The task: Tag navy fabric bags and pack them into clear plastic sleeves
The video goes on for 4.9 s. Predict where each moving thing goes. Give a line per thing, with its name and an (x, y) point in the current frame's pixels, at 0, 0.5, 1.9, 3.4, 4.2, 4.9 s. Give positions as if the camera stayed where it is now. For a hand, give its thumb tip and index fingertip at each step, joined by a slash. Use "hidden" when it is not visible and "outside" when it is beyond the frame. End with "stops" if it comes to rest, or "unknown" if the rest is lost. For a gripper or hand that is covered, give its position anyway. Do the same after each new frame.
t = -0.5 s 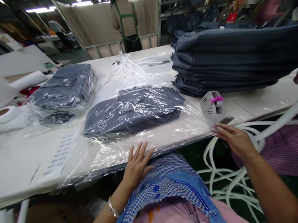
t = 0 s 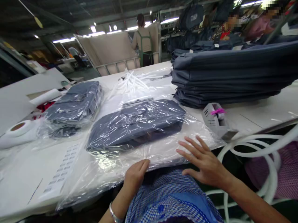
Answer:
navy fabric bag in clear plastic sleeve: (137, 126) (135, 128) (126, 131) (125, 130) (126, 130) (146, 125)
left hand: (142, 167)/(148, 161) (151, 168)/(151, 151) (148, 146)/(147, 135) (148, 148)/(147, 136) (147, 145)/(147, 137) (117, 170)/(121, 164)
right hand: (186, 170)/(179, 152) (184, 148)/(178, 148) (200, 149)/(190, 146) (200, 134)/(197, 134) (173, 111)/(174, 113) (175, 113)/(178, 113)

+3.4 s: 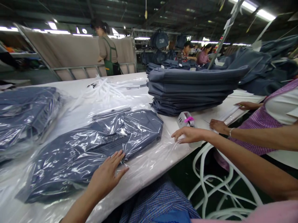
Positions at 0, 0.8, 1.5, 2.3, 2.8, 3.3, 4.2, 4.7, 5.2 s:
navy fabric bag in clear plastic sleeve: (95, 152) (97, 151) (121, 141) (120, 139) (110, 144) (112, 142) (120, 138) (120, 140) (124, 138)
left hand: (127, 168)/(125, 154) (125, 166)/(125, 154) (81, 218)/(88, 205) (66, 171)/(55, 184) (60, 173)/(49, 185) (63, 167)/(51, 181) (34, 178)/(34, 184) (29, 180)/(25, 187) (5, 176)/(19, 178)
right hand: (179, 143)/(176, 143) (152, 121)/(153, 123) (154, 122)/(157, 122) (156, 121)/(156, 124) (158, 117)/(159, 122) (135, 144)/(128, 136) (135, 135)/(140, 134) (139, 127)/(144, 127) (138, 128)/(144, 127)

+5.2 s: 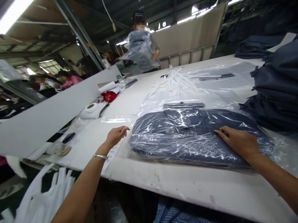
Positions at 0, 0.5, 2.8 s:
navy fabric bag in clear plastic sleeve: (196, 136) (191, 134) (182, 131)
right hand: (216, 131)/(223, 133) (216, 130)/(221, 132) outside

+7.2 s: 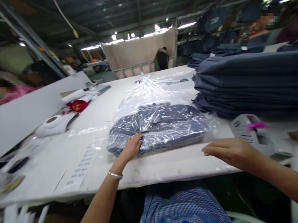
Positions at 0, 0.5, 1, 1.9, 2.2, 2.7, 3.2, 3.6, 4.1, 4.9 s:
navy fabric bag in clear plastic sleeve: (157, 129) (144, 120) (130, 117) (139, 119) (142, 119) (149, 120) (152, 123) (148, 124) (153, 127) (163, 129)
piece of clear tape: (203, 153) (150, 139) (137, 137) (140, 130) (139, 129) (141, 126) (141, 126) (124, 136) (129, 139) hidden
left hand: (142, 140)/(144, 135) (124, 136)/(124, 131) (117, 131)/(120, 133) (121, 139)/(122, 134) (121, 143)/(120, 144) (121, 139)/(120, 142) (124, 138)/(121, 143) (125, 138)/(118, 144) (126, 138)/(117, 143) (123, 136)/(121, 141)
right hand: (210, 155)/(204, 155) (151, 138)/(151, 140) (137, 137)/(139, 139) (140, 132)/(141, 133) (139, 129)/(140, 132) (141, 125)/(142, 127) (141, 124)/(144, 127) (125, 137)/(131, 137) (130, 140)/(134, 135) (149, 155)/(148, 157)

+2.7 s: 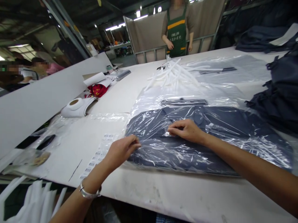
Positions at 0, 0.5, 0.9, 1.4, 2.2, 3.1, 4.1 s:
navy fabric bag in clear plastic sleeve: (198, 138) (196, 139) (188, 140) (187, 138) (197, 139) (185, 138) (165, 134)
piece of clear tape: (167, 132) (168, 131) (145, 144) (148, 142) hidden hidden hidden
left hand: (139, 143)/(137, 145) (143, 142)/(137, 146) (144, 142)/(135, 147) (145, 140)/(133, 145) (141, 136)/(137, 141) (189, 166)/(194, 150) (114, 126)/(120, 120)
right hand: (169, 130)/(168, 133) (170, 130)/(171, 133) (146, 147)/(153, 146) (149, 143)/(154, 139) (179, 182)/(175, 181) (207, 175)/(208, 169) outside/(243, 113)

